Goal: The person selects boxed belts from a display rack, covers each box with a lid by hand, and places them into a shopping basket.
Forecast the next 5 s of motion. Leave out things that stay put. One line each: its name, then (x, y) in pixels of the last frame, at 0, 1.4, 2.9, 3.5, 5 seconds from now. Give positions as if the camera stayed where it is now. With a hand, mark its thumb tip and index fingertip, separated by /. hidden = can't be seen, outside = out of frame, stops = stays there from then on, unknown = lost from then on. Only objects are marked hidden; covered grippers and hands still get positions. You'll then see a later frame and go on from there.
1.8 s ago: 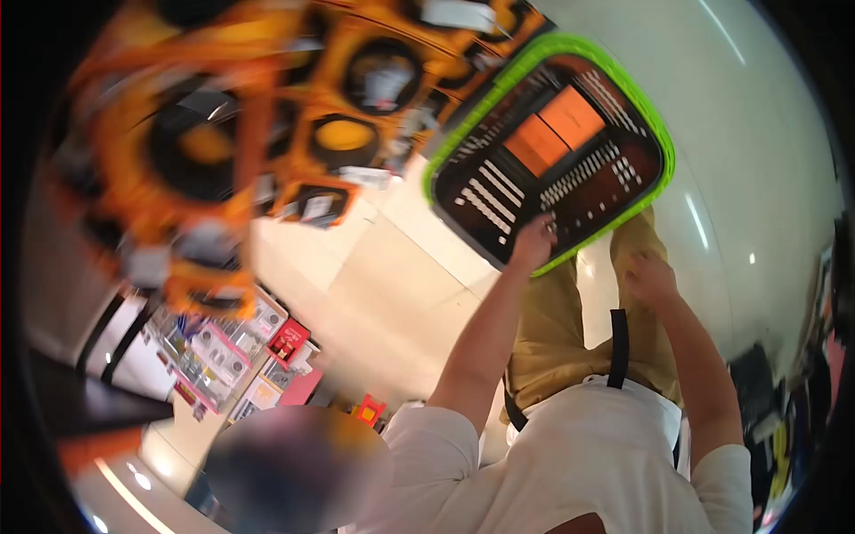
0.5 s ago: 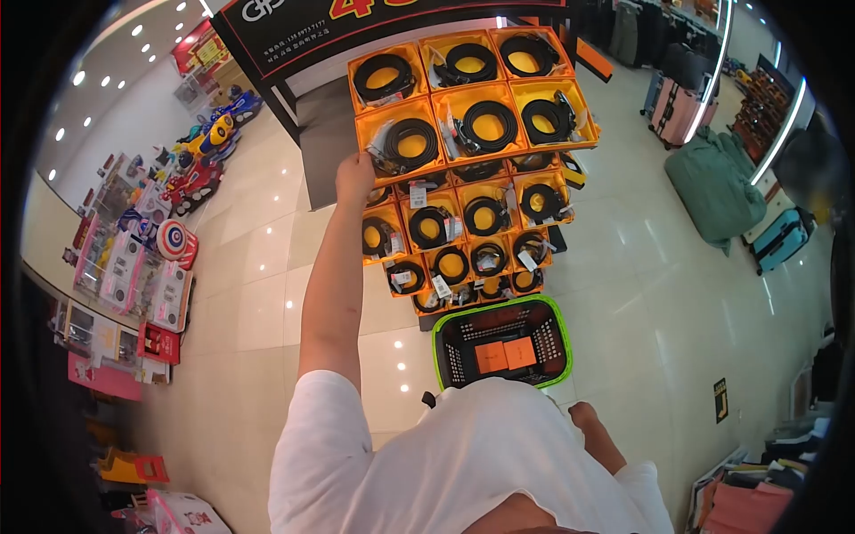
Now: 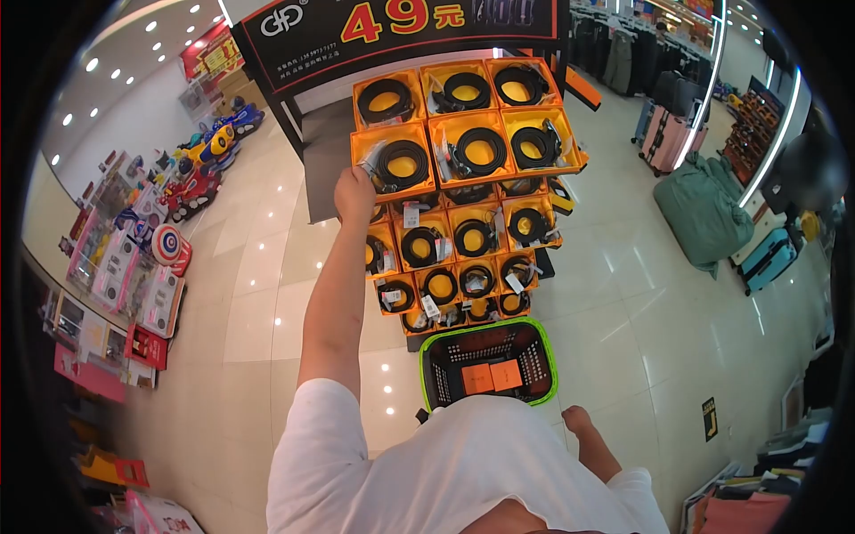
orange box with coiled black belt and barcode tag: (394, 160) (499, 331) (503, 341) (493, 339) (495, 344)
orange box with coiled black belt: (389, 100) (389, 100) (399, 161) stops
left hand: (356, 166)/(358, 174) (393, 259)/(400, 251) (389, 206)/(388, 195) (463, 517)/(485, 533) (458, 533)/outside
right hand: (563, 415)/(565, 416) (536, 320)/(533, 302) (543, 329)/(541, 308) (532, 326)/(530, 305) (535, 330)/(533, 308)

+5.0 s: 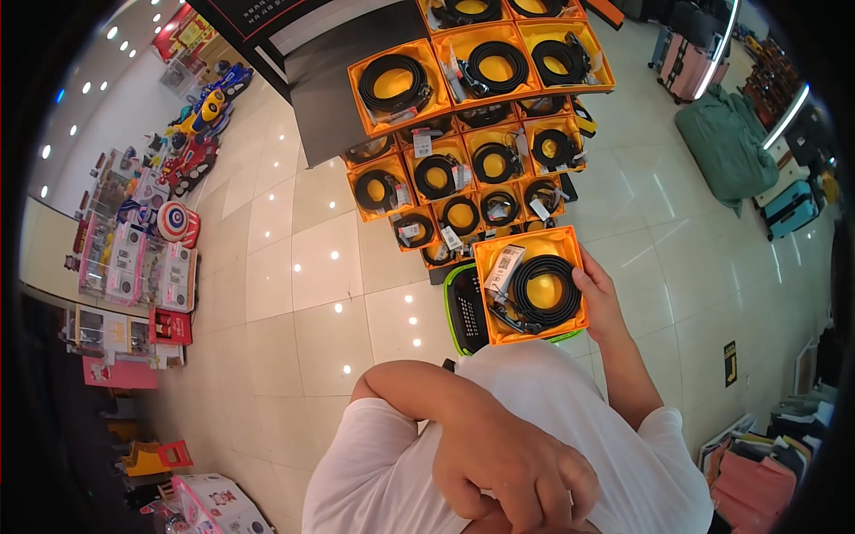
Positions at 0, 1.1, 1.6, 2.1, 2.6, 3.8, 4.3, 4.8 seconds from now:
left hand: outside outside outside (491, 476)/(505, 473) (460, 264)/(483, 253) (457, 266)/(489, 256) (458, 265)/(490, 258) (416, 262)/(428, 252)
right hand: (575, 270)/(570, 244) (572, 267)/(566, 242) (570, 268)/(565, 242) (572, 265)/(567, 239) (575, 259)/(570, 233) (567, 250)/(565, 231) (568, 253)/(566, 230) (579, 246)/(570, 233)

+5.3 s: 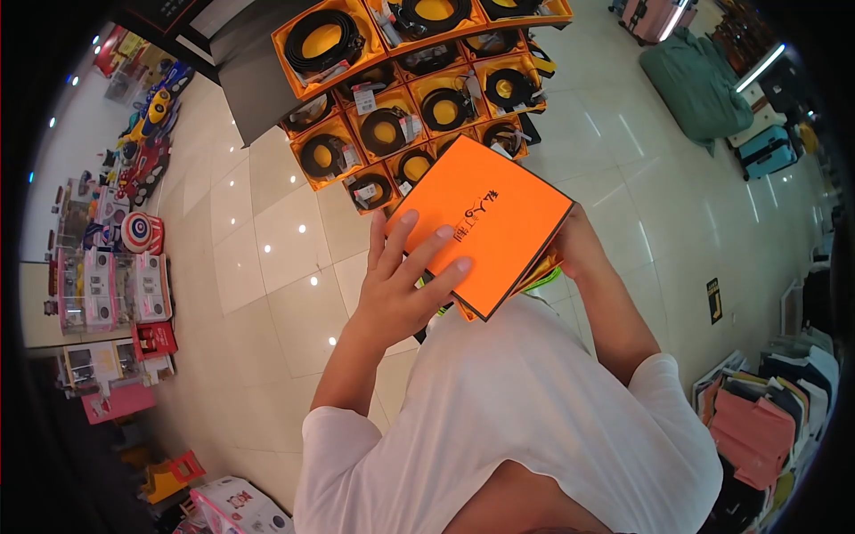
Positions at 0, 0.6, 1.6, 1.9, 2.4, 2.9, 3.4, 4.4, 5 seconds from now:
orange box with coiled black belt and barcode tag: (505, 250) (501, 251) (481, 247) (476, 243) (476, 230) (477, 229) (476, 224) (459, 254) (473, 264)
orange box lid with black lettering: (481, 224) (477, 232) (480, 243) (474, 239) (476, 227) (479, 235) (479, 255) (460, 249) (476, 259)
left hand: (451, 285)/(462, 259) (421, 281)/(373, 214) (431, 233)/(407, 200) (434, 228)/(419, 204) (444, 236)/(431, 211) (453, 252)/(424, 207) (429, 261)/(419, 216) (443, 257)/(435, 255) (466, 263)/(460, 264)
right hand: (534, 208)/(519, 201) (542, 199)/(525, 189) (532, 220)/(508, 197) (525, 228)/(515, 192) (528, 222)/(527, 180) (532, 198)/(516, 186) (534, 247)/(528, 189) (535, 255)/(540, 254) (523, 322)/(526, 319)

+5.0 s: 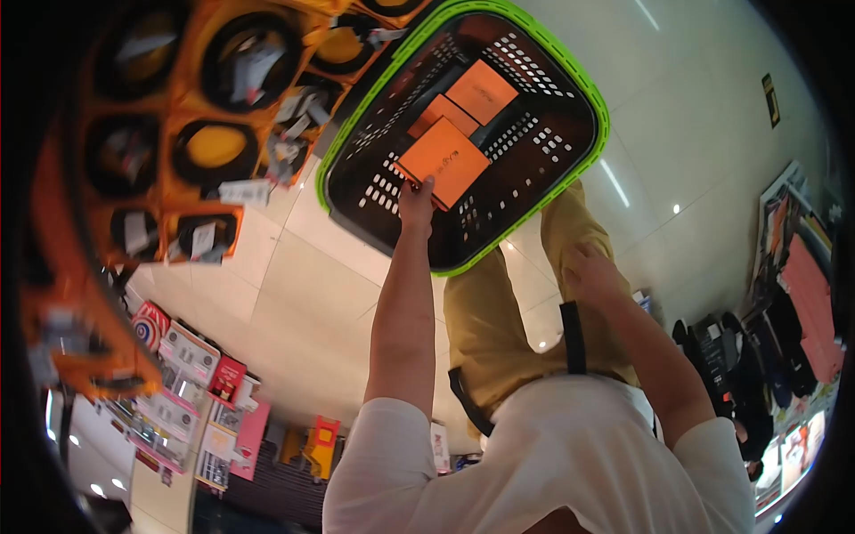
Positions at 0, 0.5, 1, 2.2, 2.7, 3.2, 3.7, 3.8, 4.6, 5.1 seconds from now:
orange box with coiled black belt and barcode tag: (442, 166) (482, 96) hidden hidden hidden hidden hidden hidden hidden hidden
orange box lid with black lettering: (442, 163) (484, 92) (488, 90) (488, 90) (488, 90) (488, 90) hidden hidden hidden hidden
left hand: (430, 177)/(422, 175) (471, 105)/(464, 105) (466, 165)/(464, 159) unknown
right hand: (570, 270)/(573, 253) (574, 239)/(575, 222) (570, 230)/(572, 218) (641, 310)/(644, 274) (648, 333)/(655, 286) unknown

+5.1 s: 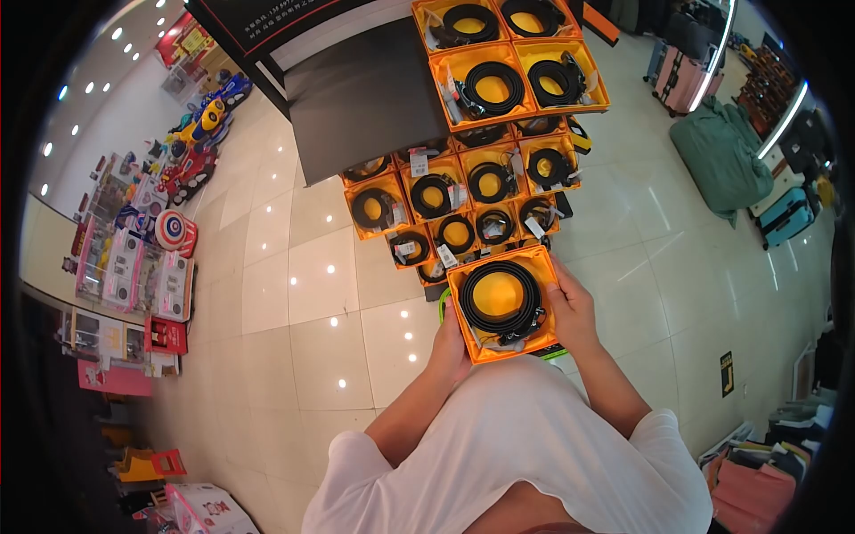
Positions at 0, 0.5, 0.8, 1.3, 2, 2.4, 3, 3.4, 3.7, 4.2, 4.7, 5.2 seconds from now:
orange box with coiled black belt: (505, 302) (507, 301) (505, 301) (505, 300) (506, 297) (520, 303) (529, 323) (523, 323) (513, 328) (501, 328) (500, 329) (515, 306)
orange box lid with black lettering: hidden hidden hidden hidden (448, 262) (421, 256) (512, 317) (503, 293) (495, 297) (500, 326) (498, 328) (514, 303)
left hand: (448, 298)/(480, 291) (450, 295)/(481, 290) (440, 299)/(481, 291) (446, 301)/(493, 290) (435, 299)/(474, 285) (408, 317)/(414, 281) (483, 379)/(484, 310) (439, 313)/(427, 268) (432, 301)/(443, 270) (457, 305)/(457, 277) (461, 302)/(456, 282) (482, 307)/(478, 288)
right hand: (551, 284)/(552, 256) (554, 283)/(553, 254) (557, 281)/(554, 252) (556, 280)/(551, 251) (561, 280)/(558, 250) (564, 280)/(558, 258) (555, 287)/(545, 269) (558, 284)/(548, 270) (549, 289)/(541, 268) (552, 297)/(540, 275) (539, 311)/(537, 276) (556, 292)/(560, 260)

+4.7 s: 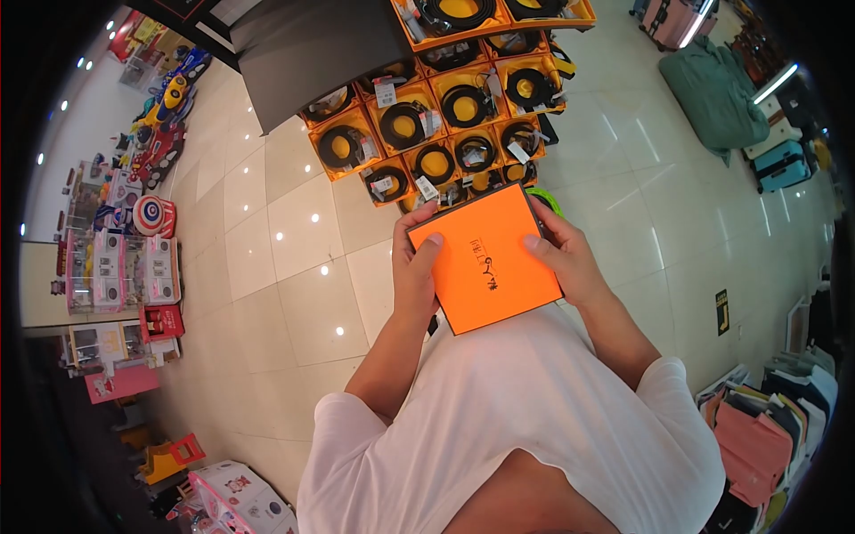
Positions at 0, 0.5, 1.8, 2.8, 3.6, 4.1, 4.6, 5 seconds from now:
orange box with coiled black belt: (485, 260) (500, 234) (556, 209) (487, 267) (489, 260) hidden hidden hidden
orange box lid with black lettering: (484, 259) (500, 231) (556, 209) (490, 260) (493, 256) stops
left hand: (437, 233)/(431, 211) (462, 236)/(458, 216) (539, 222)/(522, 210) (476, 269)/(471, 270) (484, 261)/(477, 262) (489, 280)/(486, 277) (486, 205)/(485, 194) (402, 46)/(395, 40)
right hand: (528, 238)/(524, 199) (546, 216)/(549, 180) (596, 202)/(582, 192) (551, 308)/(556, 302) (540, 323)/(544, 315) (545, 294)/(545, 290) (626, 265)/(647, 187) (700, 357)/(715, 313)

